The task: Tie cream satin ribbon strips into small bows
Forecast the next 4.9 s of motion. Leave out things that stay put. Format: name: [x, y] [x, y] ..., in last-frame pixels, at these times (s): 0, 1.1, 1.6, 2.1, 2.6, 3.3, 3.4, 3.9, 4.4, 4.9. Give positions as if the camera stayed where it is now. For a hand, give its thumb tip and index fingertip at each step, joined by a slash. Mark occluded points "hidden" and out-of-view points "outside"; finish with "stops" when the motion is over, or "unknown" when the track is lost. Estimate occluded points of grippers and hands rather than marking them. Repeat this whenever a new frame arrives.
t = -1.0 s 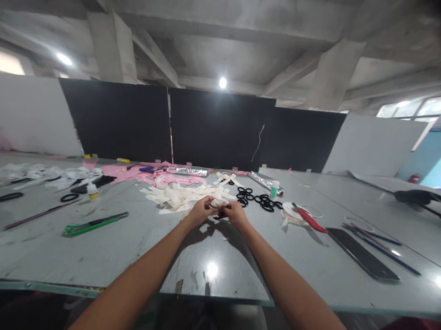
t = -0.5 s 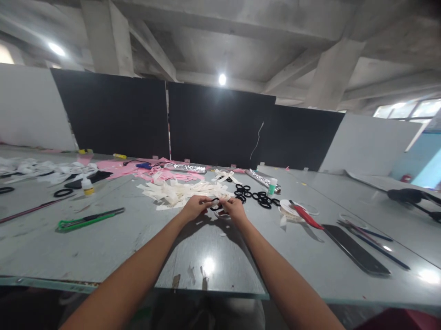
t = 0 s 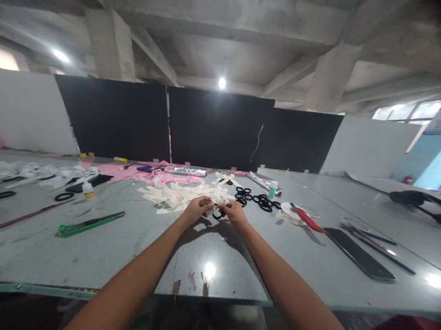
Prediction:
cream ribbon bow on black hair tie: [218, 209] [233, 179] [226, 178] stops
cream satin ribbon strip: hidden hidden hidden hidden hidden [212, 210] [219, 217] [241, 214] [243, 195] [226, 235]
left hand: [214, 205]/[212, 205] [216, 208]/[221, 208] [212, 212]/[217, 210] [176, 194]/[166, 190] [202, 191]/[205, 186] [199, 197]/[203, 186] [192, 196]/[195, 183] [188, 193]/[190, 194] [203, 188]/[205, 195] [218, 176]/[222, 180]
right hand: [218, 203]/[220, 209] [234, 179]/[233, 180] [227, 175]/[230, 171] [212, 192]/[211, 193] [222, 202]/[218, 190] [223, 200]/[221, 194] [225, 200]/[222, 193] [237, 190]/[234, 186] [250, 184]/[246, 180] [224, 225]/[229, 221]

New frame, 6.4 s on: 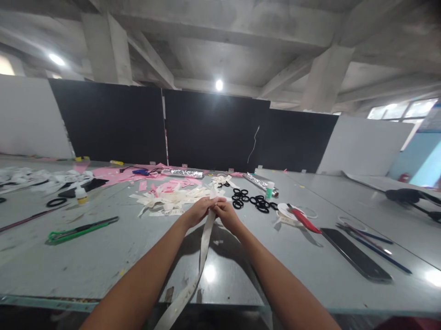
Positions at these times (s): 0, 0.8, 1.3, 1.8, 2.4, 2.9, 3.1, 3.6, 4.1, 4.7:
cream satin ribbon strip: [205, 246] [213, 242] [208, 221] [237, 216] [232, 197] [215, 203] [218, 197] [219, 194] [215, 202] [215, 201]
left hand: [219, 198]/[225, 201] [217, 197]/[222, 199] [183, 185]/[189, 184] [218, 200]/[219, 183] [208, 195]/[205, 202] [215, 194]/[212, 207] [214, 195]/[212, 205] [204, 188]/[210, 190] [206, 191]/[206, 196] [211, 193]/[210, 200]
right hand: [210, 205]/[213, 216] [209, 206]/[209, 212] [205, 225]/[204, 236] [228, 201]/[229, 216] [259, 184]/[261, 192] [221, 200]/[220, 215] [234, 194]/[230, 205] [238, 187]/[233, 192] [222, 194]/[223, 196] [221, 196]/[222, 201]

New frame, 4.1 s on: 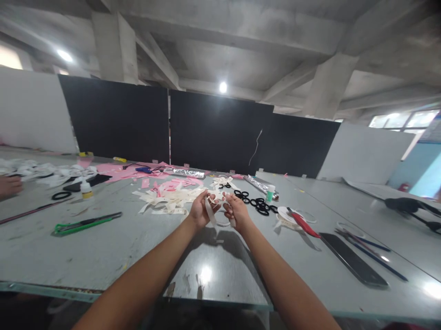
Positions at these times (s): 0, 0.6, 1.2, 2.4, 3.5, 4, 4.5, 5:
cream satin ribbon strip: [217, 202] [217, 201] [221, 201] [222, 213] [222, 202] [219, 201] stops
left hand: [208, 191]/[209, 195] [213, 193]/[212, 200] [223, 206]/[221, 202] [221, 209]/[221, 192] [220, 199]/[220, 201] [217, 197]/[215, 201] [219, 202]/[218, 203] [214, 195]/[212, 198]
right hand: [225, 195]/[225, 196] [223, 196]/[224, 201] [220, 200]/[216, 196] [220, 209]/[221, 212] [224, 198]/[223, 200] [221, 203]/[221, 195] [228, 202]/[224, 194] [231, 198]/[229, 197]

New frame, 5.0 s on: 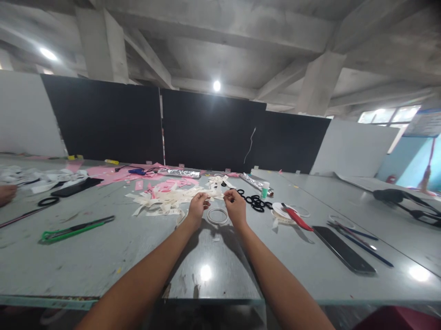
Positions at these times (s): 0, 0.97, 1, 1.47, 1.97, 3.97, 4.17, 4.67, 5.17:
left hand: [209, 194]/[207, 197] [207, 192]/[204, 192] [208, 193]/[205, 192] [215, 197]/[213, 203] [211, 194]/[209, 198] [210, 194]/[206, 197] [213, 195]/[208, 198] [217, 202]/[213, 201] [213, 198]/[213, 196]
right hand: [226, 197]/[224, 195] [219, 197]/[216, 198] [220, 197]/[215, 200] [217, 198]/[217, 198] [220, 196]/[218, 199] [228, 194]/[226, 199] [222, 195]/[221, 201] [221, 196]/[221, 203] [219, 197]/[219, 202]

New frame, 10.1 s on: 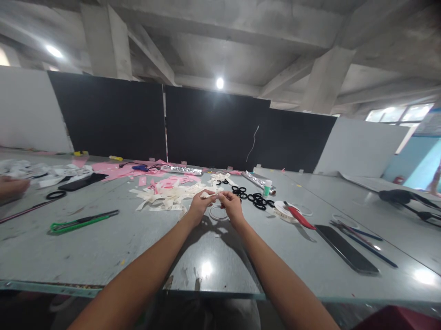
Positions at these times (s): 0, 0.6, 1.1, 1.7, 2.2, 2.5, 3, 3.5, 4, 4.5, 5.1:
left hand: [218, 196]/[214, 195] [218, 196]/[214, 196] [219, 198]/[215, 197] [216, 195]/[216, 195] [212, 192]/[212, 195] [215, 194]/[215, 196] [216, 195]/[216, 197] [217, 194]/[216, 196] [213, 194]/[213, 195] [213, 193]/[214, 192] [210, 188]/[210, 191]
right hand: [220, 194]/[218, 196] [220, 193]/[220, 199] [219, 194]/[219, 199] [220, 194]/[219, 197] [220, 194]/[219, 198] [219, 196]/[219, 198] [219, 196]/[219, 199] [219, 196]/[220, 199] [220, 195]/[219, 197] [218, 198]/[215, 197] [214, 202]/[211, 197]

